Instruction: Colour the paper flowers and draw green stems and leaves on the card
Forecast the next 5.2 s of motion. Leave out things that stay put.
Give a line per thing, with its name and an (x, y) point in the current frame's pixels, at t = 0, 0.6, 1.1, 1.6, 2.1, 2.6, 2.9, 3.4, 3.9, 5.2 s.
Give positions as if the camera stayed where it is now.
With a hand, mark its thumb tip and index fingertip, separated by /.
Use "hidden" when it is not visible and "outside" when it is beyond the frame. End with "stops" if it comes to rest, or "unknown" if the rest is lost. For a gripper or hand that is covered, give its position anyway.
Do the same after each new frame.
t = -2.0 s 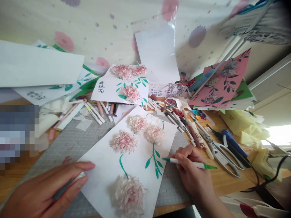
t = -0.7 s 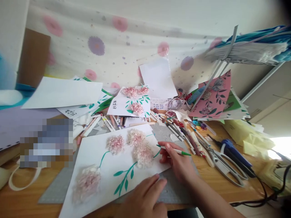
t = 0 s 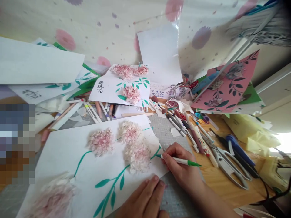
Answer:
left hand: (159, 208)/(159, 202) (160, 210)/(162, 190) stops
right hand: (164, 153)/(167, 162) (164, 157)/(168, 167) (165, 154)/(169, 164) (166, 158)/(171, 170) (166, 156)/(170, 167) (164, 156)/(169, 167) (165, 155)/(169, 165) (165, 154)/(169, 165) (166, 158)/(170, 170) (167, 152)/(172, 161)

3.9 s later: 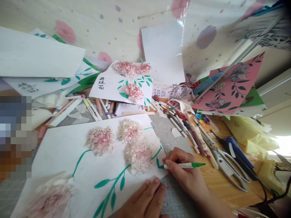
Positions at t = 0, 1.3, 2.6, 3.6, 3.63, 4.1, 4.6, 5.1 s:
green and white marker pen: (183, 165) (185, 162) (184, 156) stops
right hand: (167, 158)/(172, 171) (169, 152)/(174, 162) (169, 149)/(174, 159) (171, 153)/(177, 163) (171, 152)/(176, 162) (170, 152)/(176, 162) stops

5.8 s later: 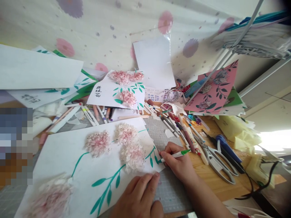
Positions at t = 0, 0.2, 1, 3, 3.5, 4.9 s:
white card with pink paper flowers: (95, 167) (95, 167) (96, 167) (122, 165) (119, 163) (117, 156)
green and white marker pen: (175, 156) (175, 156) (175, 155) outside (188, 177) (167, 169)
translucent marker cap: hidden hidden hidden (96, 213) outside hidden
left hand: (154, 198)/(151, 210) (154, 197)/(151, 209) (153, 200)/(152, 210) outside/(105, 209) outside outside
right hand: (161, 152)/(169, 161) (161, 152)/(168, 161) (162, 152)/(170, 161) (163, 214)/(158, 215) (180, 168)/(174, 164) (152, 165)/(158, 174)

